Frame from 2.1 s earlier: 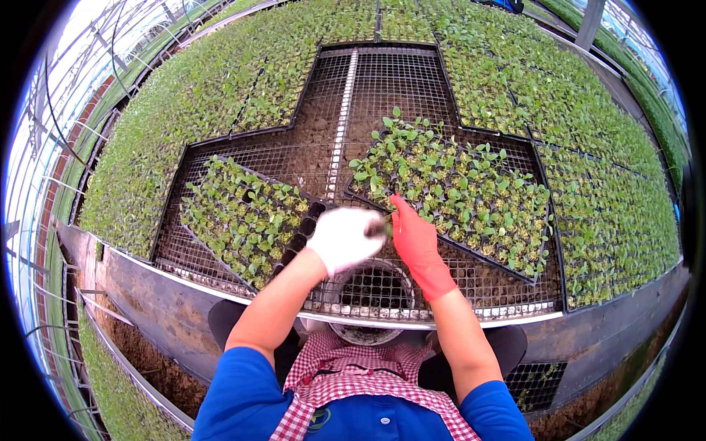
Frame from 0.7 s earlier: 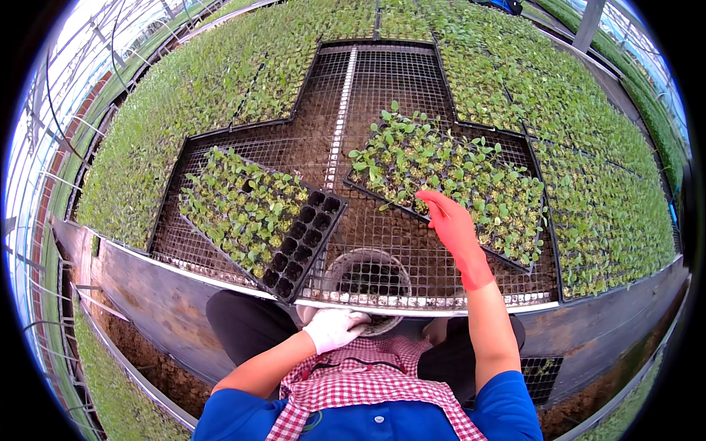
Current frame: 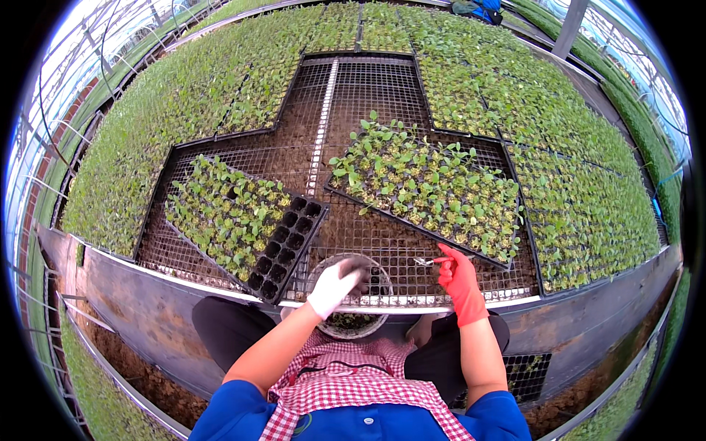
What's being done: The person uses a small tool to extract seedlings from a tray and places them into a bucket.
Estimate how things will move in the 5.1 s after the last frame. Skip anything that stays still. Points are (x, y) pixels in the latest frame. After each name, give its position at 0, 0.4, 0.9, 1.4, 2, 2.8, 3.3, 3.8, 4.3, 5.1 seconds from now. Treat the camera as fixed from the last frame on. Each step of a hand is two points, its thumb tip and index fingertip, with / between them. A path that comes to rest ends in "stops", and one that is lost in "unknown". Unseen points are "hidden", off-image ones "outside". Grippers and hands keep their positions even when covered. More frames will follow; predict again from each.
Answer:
small metal spoon tool: (443, 260) (445, 250) (441, 251) (439, 251) (443, 252) (441, 251) (444, 252) (418, 260) (506, 260) (505, 274)
left hand: (361, 273)/(367, 263) (377, 222)/(381, 222) (390, 173)/(387, 171) (347, 134)/(344, 128) (326, 156)/(328, 165) (332, 154)/(335, 151) (332, 158)/(335, 156) (319, 167)/(321, 167) (357, 207)/(362, 212) (385, 211)/(385, 211)
right hand: (449, 247)/(439, 249) (458, 244)/(441, 245) (459, 247)/(448, 253) (456, 246)/(445, 254) (459, 246)/(443, 252) (458, 247)/(440, 250) (460, 245)/(443, 250) (431, 246)/(414, 249) (541, 243)/(518, 259) (521, 254)/(514, 247)

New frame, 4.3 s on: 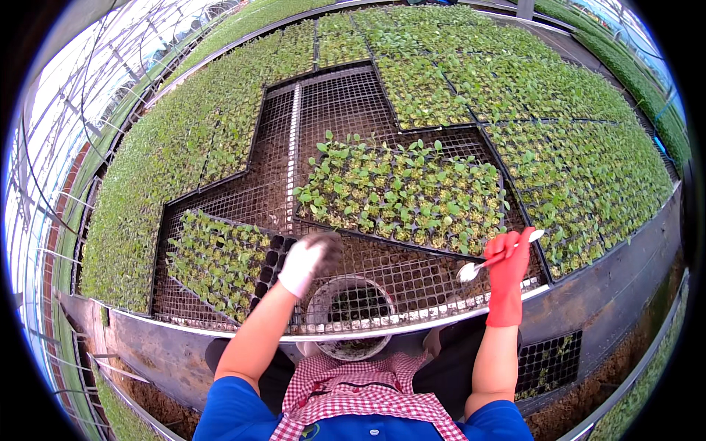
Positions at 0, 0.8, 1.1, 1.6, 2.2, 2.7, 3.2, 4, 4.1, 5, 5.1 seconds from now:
full black seedling tray: (402, 197) (402, 197) (385, 206) (381, 208) (367, 212) (354, 206) stops
small metal spoon tool: (499, 256) (507, 266) (480, 268) (468, 273) (430, 291) (459, 253) (414, 217) (422, 201) (424, 202) (376, 344) (375, 332)
seedling with soil plug: hidden hidden hidden hidden hidden hidden (390, 235) (395, 231) (397, 231) (356, 351) hidden
left hand: (328, 235)/(336, 237) (365, 229)/(368, 227) (330, 225)/(336, 224) (355, 248)/(361, 246) (318, 258)/(320, 250) (332, 273)/(326, 254) (339, 314)/(333, 294) (345, 316)/(340, 299) stops
right hand: (536, 228)/(511, 252) (520, 242)/(512, 234) (478, 247)/(469, 244) (458, 253)/(457, 257) (417, 274)/(409, 287) (477, 230)/(449, 238) (401, 216)/(401, 211) (417, 190)/(413, 208) (418, 190)/(413, 208) (377, 335)/(381, 341) (387, 317)/(389, 322)

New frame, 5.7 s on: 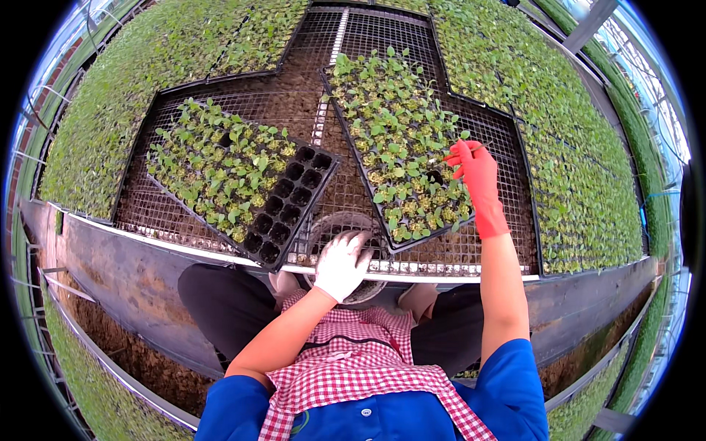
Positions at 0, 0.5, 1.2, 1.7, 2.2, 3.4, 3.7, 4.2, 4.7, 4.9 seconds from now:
small metal spoon tool: (455, 157) (462, 165) (356, 160) (276, 163) (277, 168) (469, 157) (484, 169) (473, 167) (454, 157) (465, 163)
seedling with soil plug: hidden hidden hidden (269, 179) (275, 182) (421, 156) (443, 175) (436, 182) stops
left hand: (369, 253)/(366, 234) (368, 253)/(365, 236) (294, 256)/(292, 241) (293, 258)/(295, 244) (293, 262)/(295, 248) (365, 248)/(370, 227) (435, 207)/(434, 185) (424, 202)/(414, 182) (423, 197)/(412, 179) (427, 196)/(418, 179)
right hand: (459, 142)/(455, 149) (467, 150)/(462, 157) (363, 239)/(356, 236) (266, 151)/(275, 155) (268, 155)/(275, 160) (476, 145)/(457, 151) (488, 159)/(473, 164) (473, 158)/(461, 166) (453, 155)/(453, 161) (465, 158)/(459, 162)

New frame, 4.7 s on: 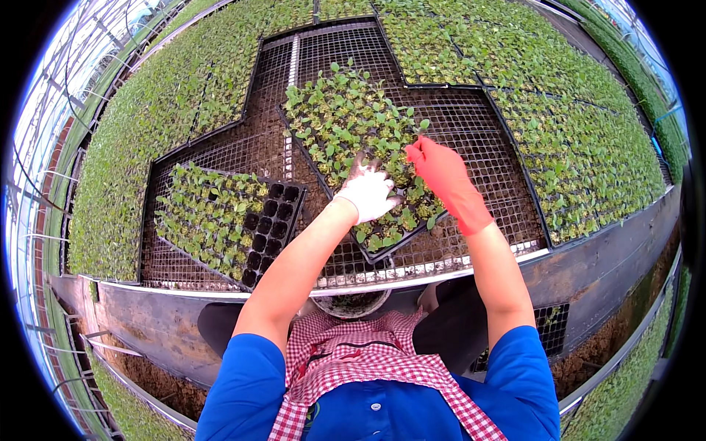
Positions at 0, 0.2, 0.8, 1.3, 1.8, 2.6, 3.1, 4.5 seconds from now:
small metal spoon tool: (416, 152) (430, 155) (408, 157) (411, 133) (430, 128) (275, 211) (219, 223) (330, 194)
small yellowish seedling plug: hidden hidden hidden (399, 169) (399, 158) (277, 257) (245, 261) (251, 334)
left hand: (397, 200)/(386, 184) (401, 199)/(391, 183) (396, 230)/(392, 205) (345, 295)/(347, 268) (338, 299)/(337, 275) (296, 283)/(263, 240) (256, 270)/(246, 242) (248, 329)/(245, 334)
right hand: (412, 151)/(418, 156) (426, 150)/(424, 155) (408, 151)/(405, 152) (403, 131)/(402, 145) (429, 113)/(421, 128) (266, 196)/(274, 217) (205, 218)/(224, 226) (316, 174)/(328, 181)

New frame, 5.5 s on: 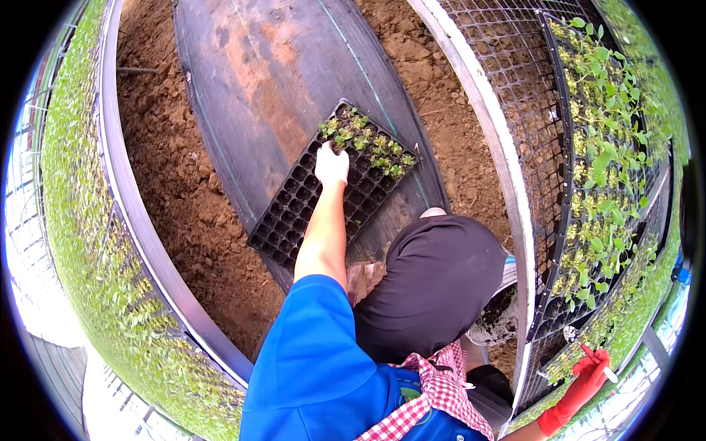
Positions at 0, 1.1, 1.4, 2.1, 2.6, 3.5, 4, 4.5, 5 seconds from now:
small metal spoon tool: (591, 354) (590, 360) (568, 351) (619, 292) (623, 278) (614, 256) (617, 266) (626, 315) (592, 367)
small yellowish seedling plug: (336, 147) (317, 144) (344, 143) hidden hidden hidden hidden hidden hidden
seedling with soil plug: hidden hidden hidden (616, 286) (616, 286) (605, 264) (604, 257) (622, 290) (594, 346)
left hand: (341, 148)/(331, 143) (327, 147)/(315, 144) (325, 120)/(322, 115) (531, 353)/(534, 338) (528, 337)/(538, 327) (530, 326)/(539, 322) (527, 328)/(538, 321) (526, 329)/(540, 321) (529, 350)/(543, 349)
right hand: (607, 359)/(598, 351) (603, 372)/(596, 362) (554, 372)/(559, 360) (632, 293)/(624, 287) (638, 276)/(626, 271) (627, 250)/(613, 248) (625, 261)/(612, 258) (633, 320)/(627, 307) (598, 367)/(595, 359)

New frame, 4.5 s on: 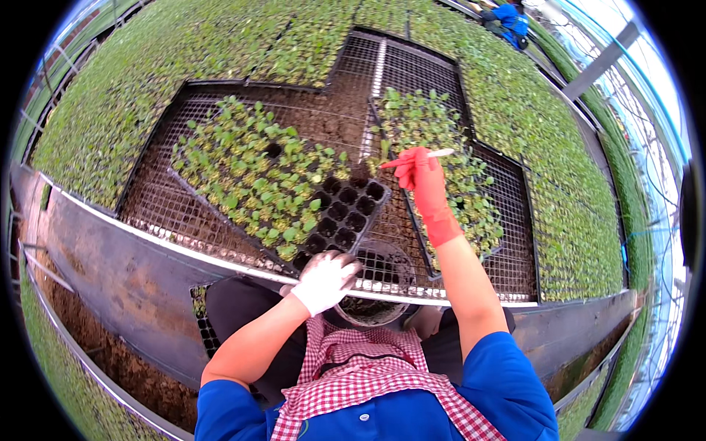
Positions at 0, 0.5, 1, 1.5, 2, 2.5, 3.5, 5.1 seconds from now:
small metal spoon tool: (414, 159) (503, 197) (480, 196) (482, 199) (497, 206) (486, 207) (481, 208) (514, 196)
seedling with soil plug: (364, 170) (472, 195) (462, 203) (454, 203) (454, 203) (449, 202) (447, 203) (462, 200)
left hand: (353, 283)/(356, 267) (366, 289)/(375, 276) (381, 293)/(390, 279) (441, 249)/(444, 229) (456, 217)/(440, 203) (452, 222)/(439, 202) (452, 226)/(438, 206) (412, 259)/(412, 243)
right hand: (424, 148)/(405, 157) (507, 189)/(495, 192) (487, 188)/(478, 193) (487, 195)/(482, 196) (498, 206)/(494, 200) (485, 206)/(481, 202) (478, 207)/(475, 203) (515, 207)/(513, 200)

